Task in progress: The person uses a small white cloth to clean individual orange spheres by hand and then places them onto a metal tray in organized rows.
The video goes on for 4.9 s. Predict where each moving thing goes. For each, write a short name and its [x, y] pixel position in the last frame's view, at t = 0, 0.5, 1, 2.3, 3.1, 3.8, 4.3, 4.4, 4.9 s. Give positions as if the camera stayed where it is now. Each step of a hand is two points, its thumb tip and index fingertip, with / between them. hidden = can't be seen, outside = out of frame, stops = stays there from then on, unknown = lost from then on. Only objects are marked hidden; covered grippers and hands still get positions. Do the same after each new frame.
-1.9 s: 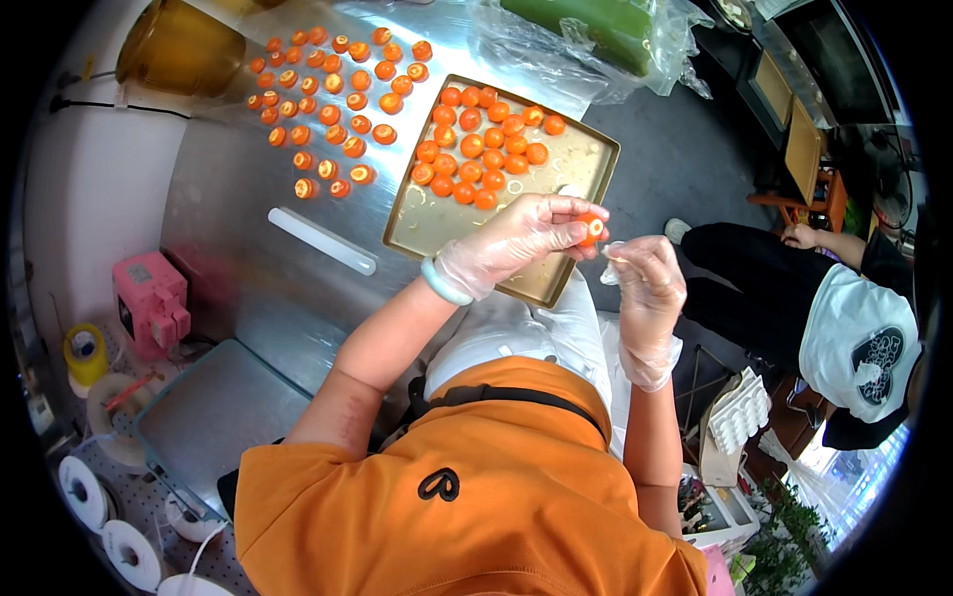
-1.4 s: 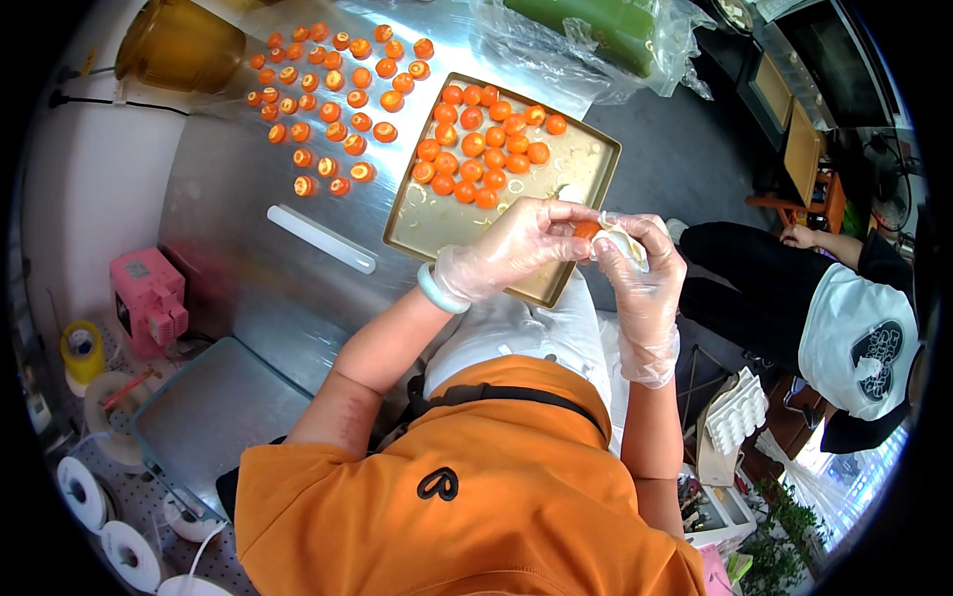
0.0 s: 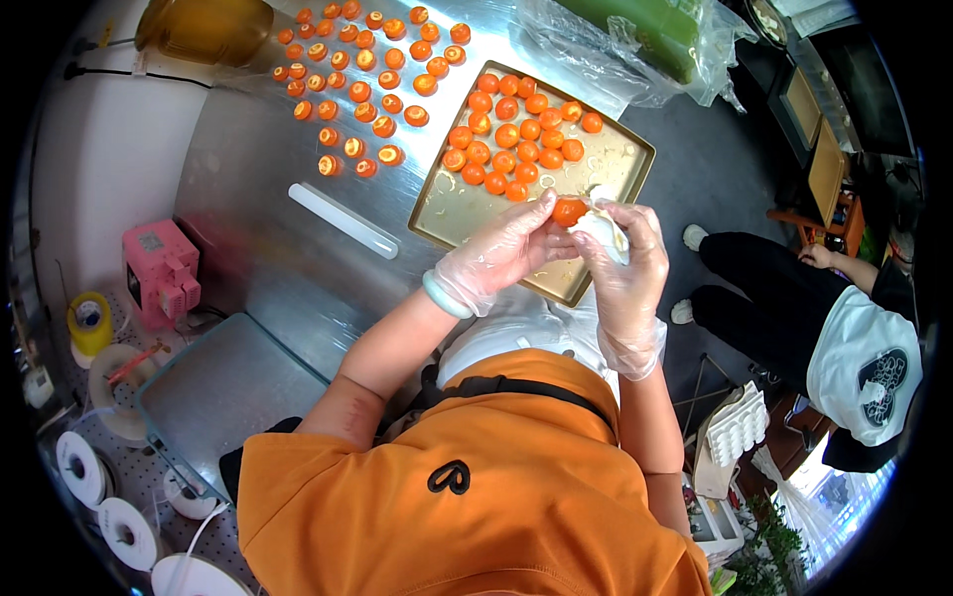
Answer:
small orange sphere: [569, 212] [553, 202] [504, 168] [367, 88] [281, 59] [279, 49] [277, 36] stops
crumpled stained white tissue: [602, 232] [627, 233] [567, 217] stops
left hand: [543, 188]/[579, 200] [527, 180]/[573, 197] [490, 165]/[510, 148] [376, 90]/[364, 72] [290, 55]/[278, 52] [226, 53]/[266, 35] [302, 85]/[409, 57] [300, 98]/[412, 54] [500, 219]/[529, 197]
right hand: [582, 232]/[599, 210] [611, 228]/[626, 213] [578, 251]/[593, 215] [568, 262]/[573, 225] [593, 272]/[600, 237] [597, 270]/[604, 237] [665, 228]/[674, 182] [715, 163]/[721, 117] [571, 202]/[575, 195]

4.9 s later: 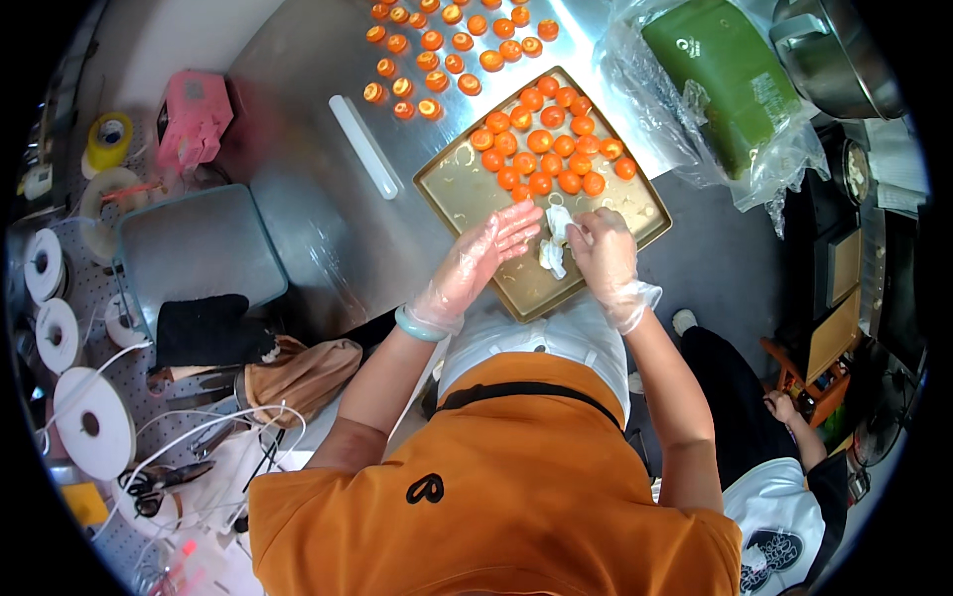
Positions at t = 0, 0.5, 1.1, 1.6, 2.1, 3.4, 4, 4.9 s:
clean white tissue sheet: hidden hidden hidden hidden hidden [535, 349] [604, 360] [597, 356]
left hand: [489, 211]/[530, 205] [519, 213]/[543, 208] [501, 202]/[550, 204] [529, 187]/[567, 186] [457, 266]/[486, 249] [551, 335]/[556, 333] [621, 195]/[628, 171] [620, 170]/[628, 149]
right hand: [571, 229]/[578, 224] [567, 232]/[571, 234] [592, 257]/[589, 244] unknown

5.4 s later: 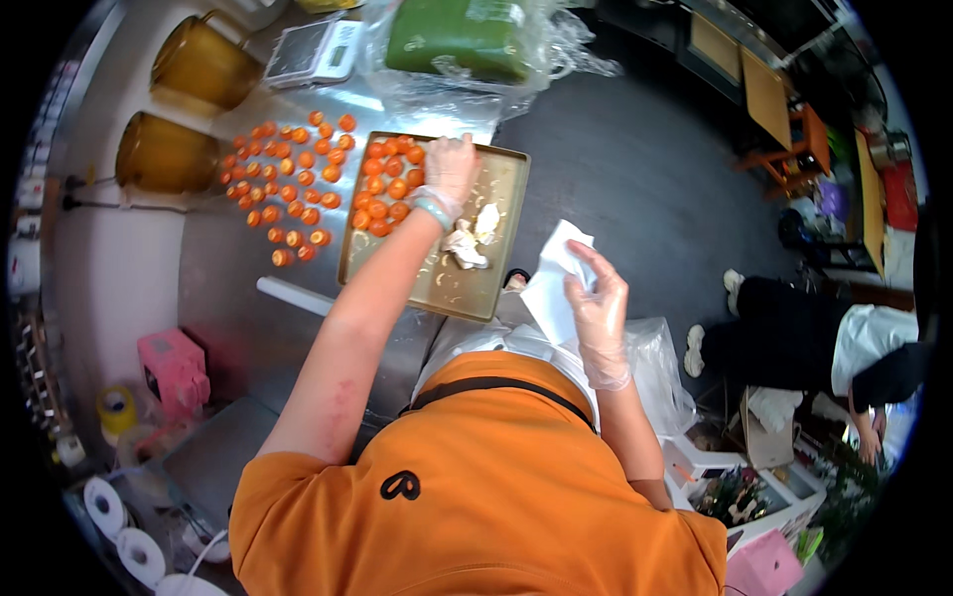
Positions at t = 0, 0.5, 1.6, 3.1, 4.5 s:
small orange sphere: hidden [490, 176] [456, 217] [455, 252] [439, 242]
clean white tissue sheet: [555, 283] [543, 241] [471, 252] [492, 244] [502, 246]
left hand: [477, 161]/[464, 148] [483, 172]/[494, 165] [451, 223]/[466, 203] [455, 271]/[457, 223] [432, 258]/[440, 208]
right hand: [570, 280]/[567, 246] [557, 239]/[563, 202] [476, 240]/[478, 219] [495, 246]/[507, 241] [514, 233]/[522, 225]

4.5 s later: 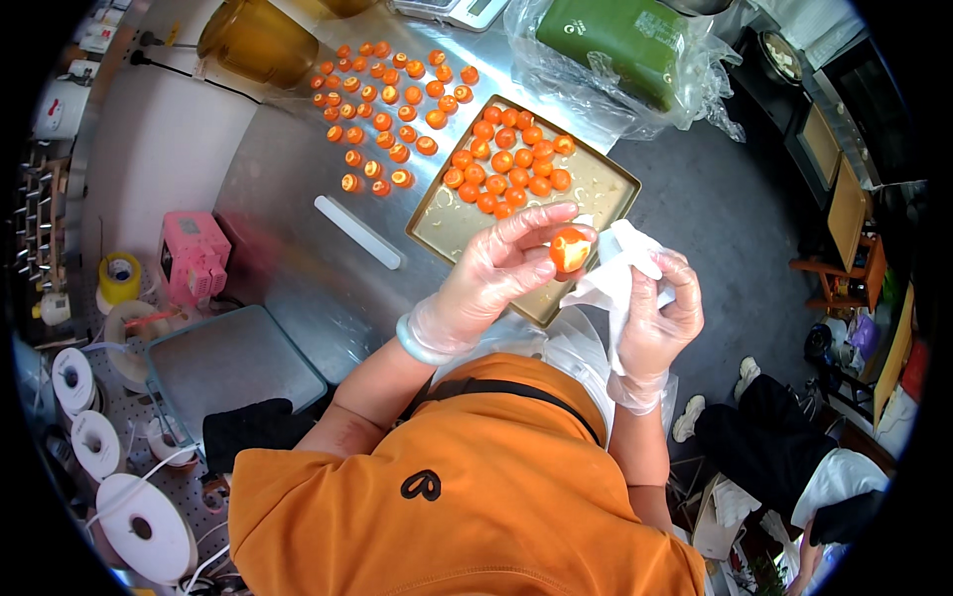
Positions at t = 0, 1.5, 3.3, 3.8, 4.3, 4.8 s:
clean white tissue sheet: [616, 276] [596, 276] [594, 267] [590, 276] [576, 276] [612, 270]
left hand: [554, 263]/[574, 213] [561, 281]/[568, 226] [560, 283]/[570, 241] [572, 291]/[585, 241] [546, 274]/[576, 225] [570, 288]/[572, 233]
right hand: [632, 268]/[644, 264] [584, 268]/[603, 238] [588, 259]/[602, 248] [585, 274]/[596, 257] [573, 272]/[594, 254] [604, 261]/[612, 254]

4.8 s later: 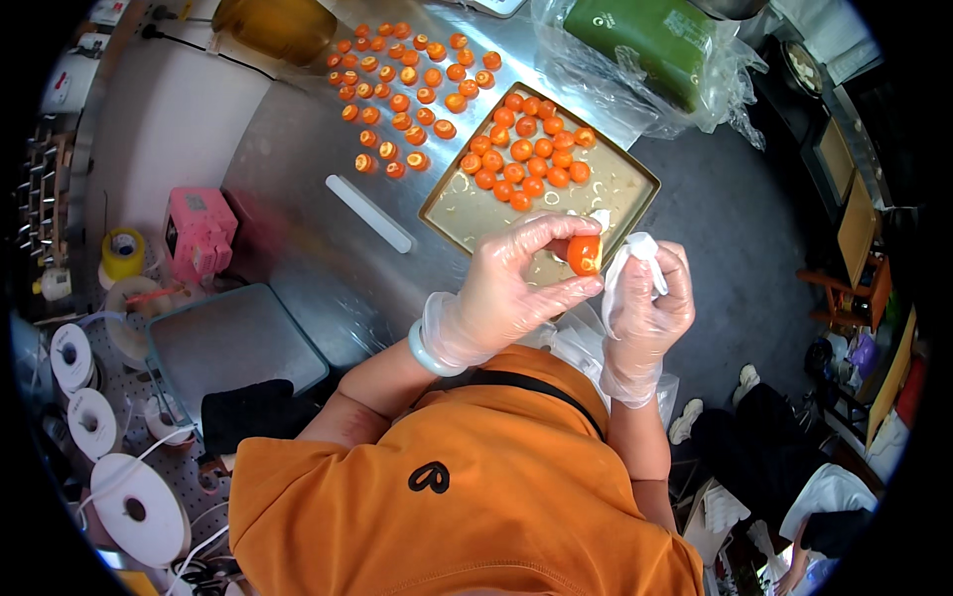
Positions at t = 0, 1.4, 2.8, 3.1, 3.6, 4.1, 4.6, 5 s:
small orange sphere: [585, 253] [580, 258] [403, 149] [351, 113] [335, 103] stops
clean white tissue sheet: [631, 268] [618, 293] [628, 298] [629, 281] [625, 277] [627, 280] [639, 320] [637, 317]
left hand: [589, 284]/[595, 228] [565, 261]/[599, 242] [419, 152]/[421, 139] [352, 111]/[350, 108] [347, 106]/[335, 103] [468, 124]/[464, 104] [591, 151]/[582, 131] [586, 145]/[582, 132]
right hand: [625, 259]/[632, 252] [608, 280]/[634, 269] [635, 276]/[632, 283] [635, 262]/[633, 266] [631, 257]/[627, 267] [639, 264]/[640, 263] [646, 309]/[653, 307] [645, 307]/[651, 306]

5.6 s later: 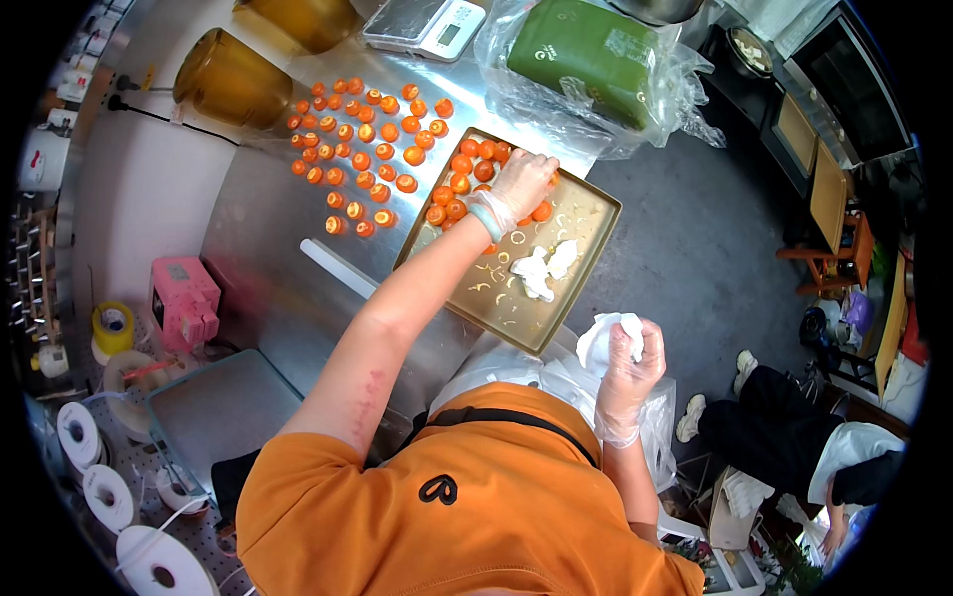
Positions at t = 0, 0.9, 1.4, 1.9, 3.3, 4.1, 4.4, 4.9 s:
small orange sphere: [551, 179] [589, 257] [576, 269] [576, 269] [569, 278] [569, 295] [567, 293] [563, 304]
clean white tissue sheet: [608, 338] [617, 273] [616, 277] [608, 284] [594, 287] [601, 294] [598, 299] [594, 309]
left hand: [548, 184]/[552, 165] [591, 286]/[594, 234] [574, 287]/[584, 240] [577, 292]/[582, 248] [567, 306]/[577, 257] [567, 321]/[577, 277] [566, 318]/[576, 275] [563, 328]/[573, 281]
right hand: [615, 328]/[620, 326] [600, 264]/[612, 257] [608, 269]/[610, 264] [600, 272]/[612, 258] [579, 299]/[592, 265] [597, 285]/[593, 278] [587, 302]/[596, 282] [590, 304]/[593, 292]

